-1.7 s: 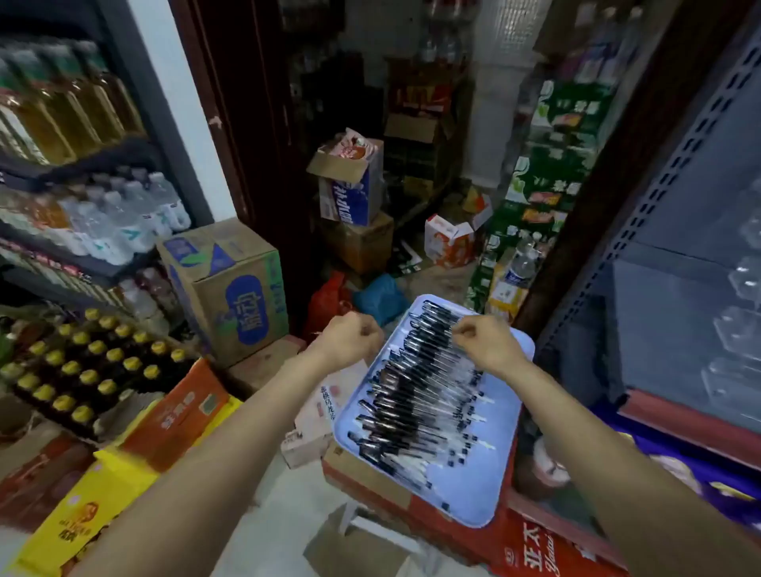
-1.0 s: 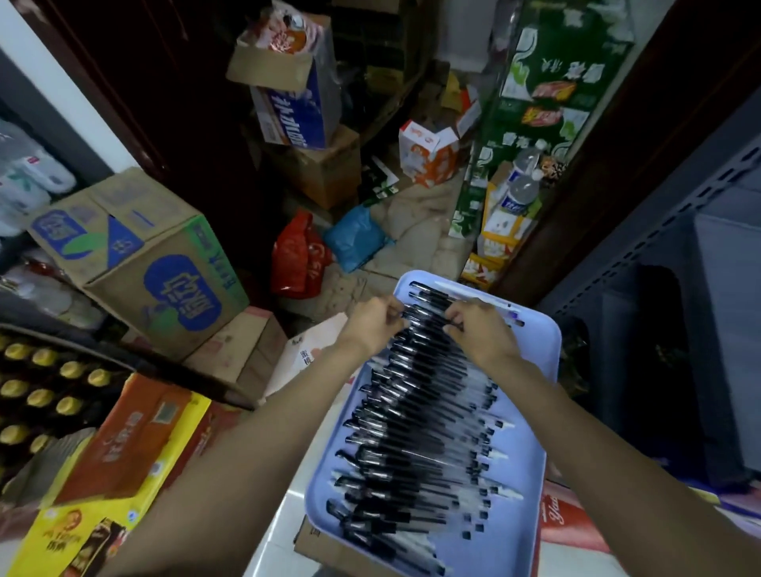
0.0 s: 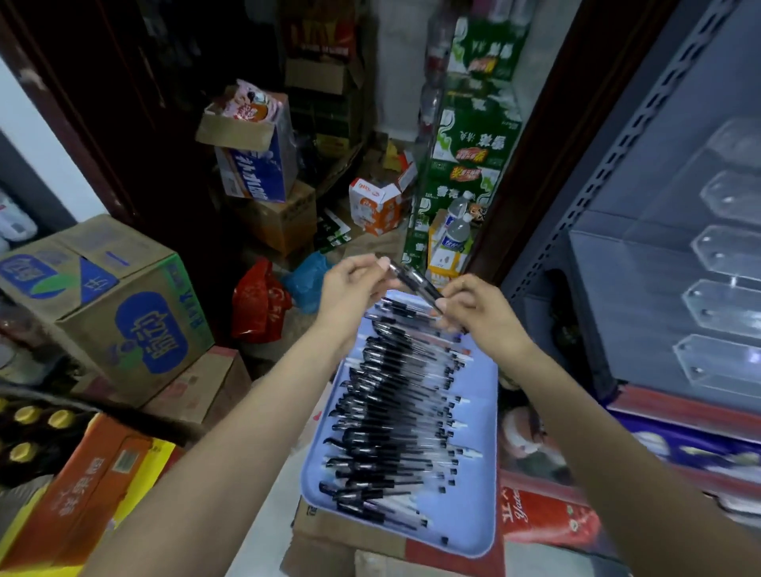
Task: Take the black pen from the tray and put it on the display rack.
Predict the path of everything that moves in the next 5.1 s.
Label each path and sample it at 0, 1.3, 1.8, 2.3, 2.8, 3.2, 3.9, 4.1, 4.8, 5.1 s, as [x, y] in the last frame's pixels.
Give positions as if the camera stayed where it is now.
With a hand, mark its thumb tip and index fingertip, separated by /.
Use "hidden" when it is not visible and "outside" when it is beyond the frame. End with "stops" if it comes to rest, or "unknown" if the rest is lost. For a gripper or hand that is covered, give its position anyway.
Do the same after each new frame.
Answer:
black gel pen: [426, 289] outside outside outside outside outside hidden hidden hidden hidden
black gel pen: [414, 287] outside outside outside outside outside outside stops
left hand: [388, 261]/[385, 259] outside outside outside outside/[732, 94] outside/[745, 121] outside outside [380, 336]/[383, 334] [360, 319]/[368, 313]
right hand: [437, 299]/[443, 299] outside outside outside outside outside outside outside [454, 327]/[443, 321] [424, 319]/[424, 299]

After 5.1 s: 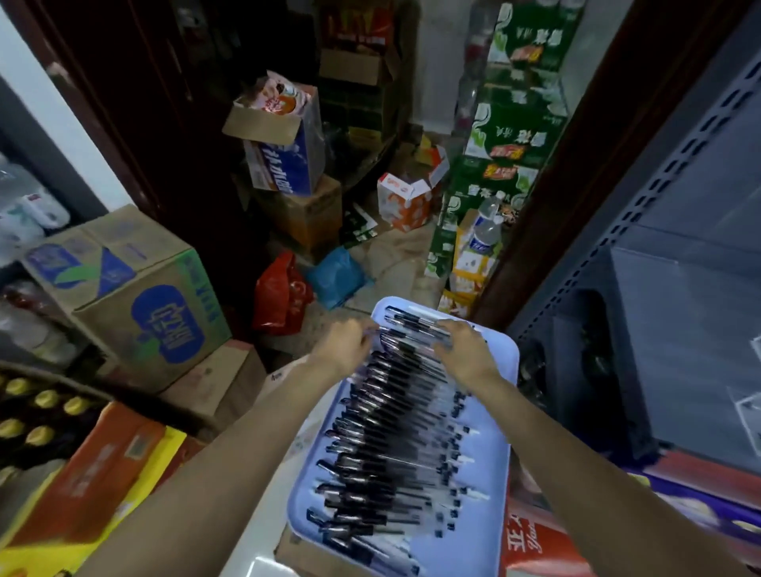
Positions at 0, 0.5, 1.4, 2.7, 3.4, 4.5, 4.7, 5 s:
black gel pen: hidden [424, 324] [433, 276] outside outside outside stops
black gel pen: hidden [414, 328] [427, 286] outside outside outside stops
left hand: [364, 335]/[375, 328] [380, 314]/[390, 312] [405, 261]/[406, 259] outside outside outside outside outside
right hand: [434, 340]/[437, 317] [448, 331]/[445, 332] [457, 304]/[456, 303] outside outside outside outside outside

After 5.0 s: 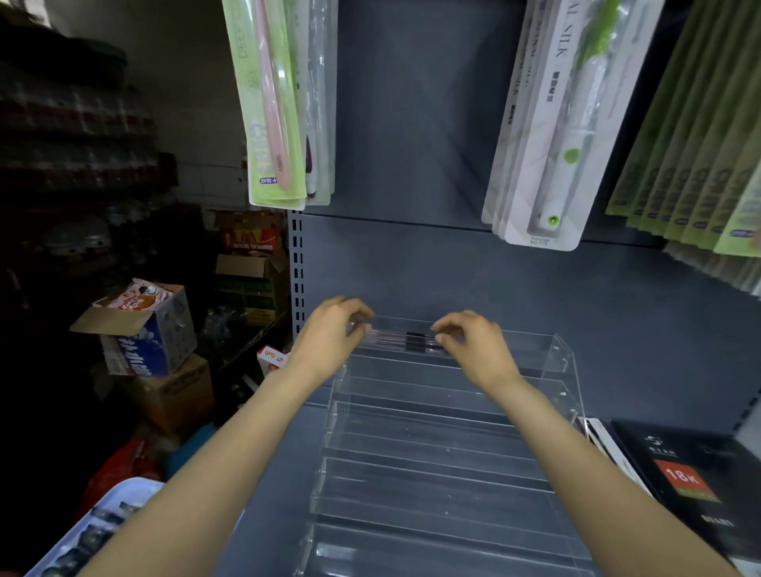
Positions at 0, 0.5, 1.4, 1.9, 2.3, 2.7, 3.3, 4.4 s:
black gel pen: hidden hidden [140, 511] [149, 516] [144, 458] [148, 406] [427, 431] [513, 342]
black gel pen: hidden hidden [117, 521] [113, 518] [89, 474] [114, 398] [349, 403] [440, 313]
left hand: [365, 324]/[372, 314] [194, 418]/[206, 410] [74, 510]/[99, 497] [83, 511]/[89, 507] [83, 451]/[85, 451] [130, 398]/[146, 399] [369, 415]/[372, 413] [460, 326]/[463, 325]
right hand: [440, 335]/[433, 330] [244, 399]/[233, 395] [155, 508]/[157, 514] [167, 520]/[165, 519] [143, 477]/[154, 464] [150, 406]/[154, 406] [450, 421]/[449, 418] [550, 356]/[553, 339]

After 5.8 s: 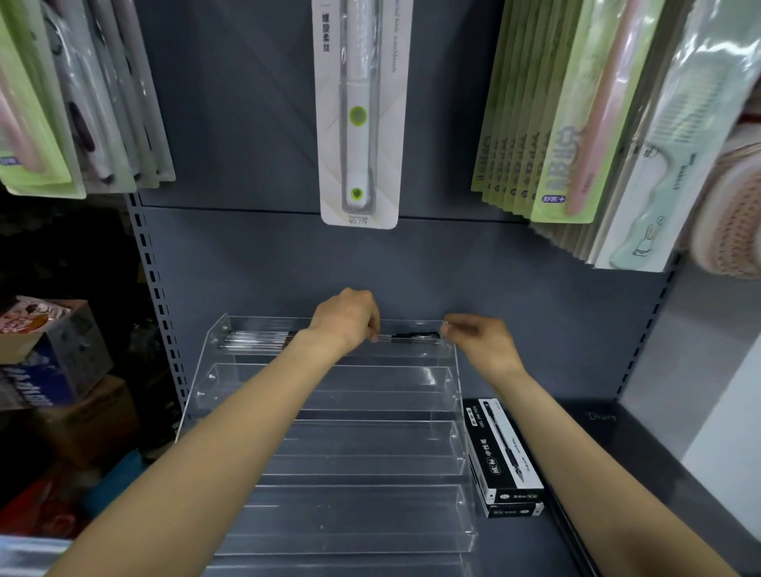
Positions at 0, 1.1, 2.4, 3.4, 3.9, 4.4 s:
black gel pen: hidden hidden outside outside [182, 361] [221, 385]
black gel pen: hidden hidden outside [64, 443] [184, 336] [217, 345]
left hand: [372, 335]/[376, 332] outside outside [119, 445]/[73, 458] [203, 338]/[199, 354] [219, 350]/[228, 341]
right hand: [442, 325]/[444, 313] outside outside [109, 400]/[137, 374] [304, 333]/[302, 331] [313, 369]/[313, 368]

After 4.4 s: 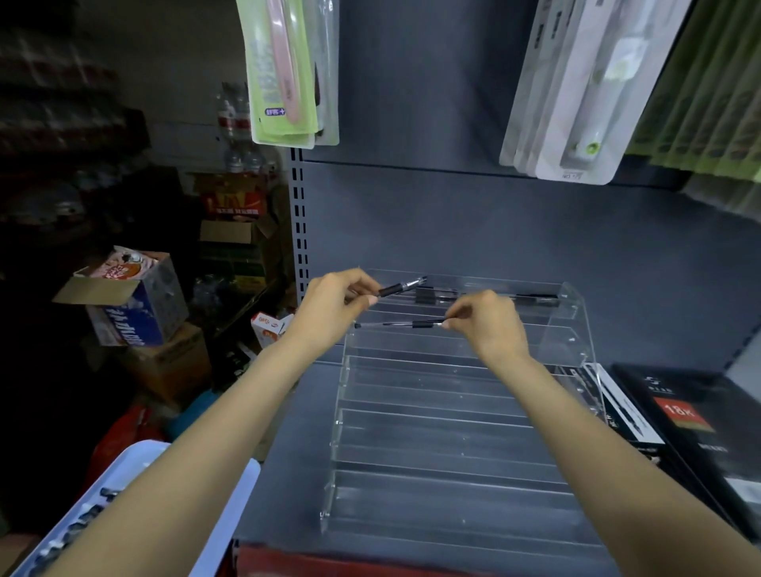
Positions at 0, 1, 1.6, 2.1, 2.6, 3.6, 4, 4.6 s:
black gel pen: [402, 324] [403, 344] stops
black gel pen: [388, 290] [423, 329] [402, 332] [398, 348] stops
black gel pen: hidden hidden hidden hidden hidden [96, 501] [89, 504] [34, 478]
black gel pen: hidden hidden hidden hidden hidden [110, 523] [113, 523] [68, 480]
left hand: [376, 296]/[382, 289] [353, 317]/[340, 287] [354, 326]/[346, 309] [282, 345]/[290, 329] [14, 528]/[35, 520] [83, 524]/[98, 507] [88, 523]/[95, 512] [82, 480]/[74, 499]
right hand: [445, 320]/[445, 319] [459, 320]/[456, 319] [440, 333]/[440, 331] [341, 334]/[330, 330] [90, 516]/[90, 518] [139, 524]/[160, 507] [135, 523]/[146, 516] [85, 496]/[93, 512]

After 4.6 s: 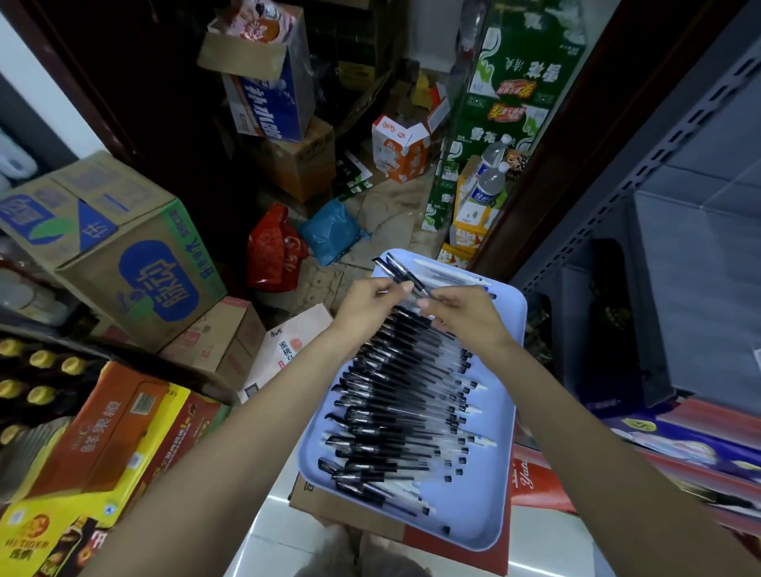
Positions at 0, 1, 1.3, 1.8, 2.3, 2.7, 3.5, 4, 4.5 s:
black gel pen: [411, 280] outside outside outside outside stops
black gel pen: [397, 281] outside outside outside outside outside outside outside outside
left hand: [411, 284]/[411, 301] outside outside outside outside outside outside outside [444, 313]/[447, 306]
right hand: [419, 300]/[424, 315] outside outside outside outside outside outside outside [503, 325]/[485, 323]

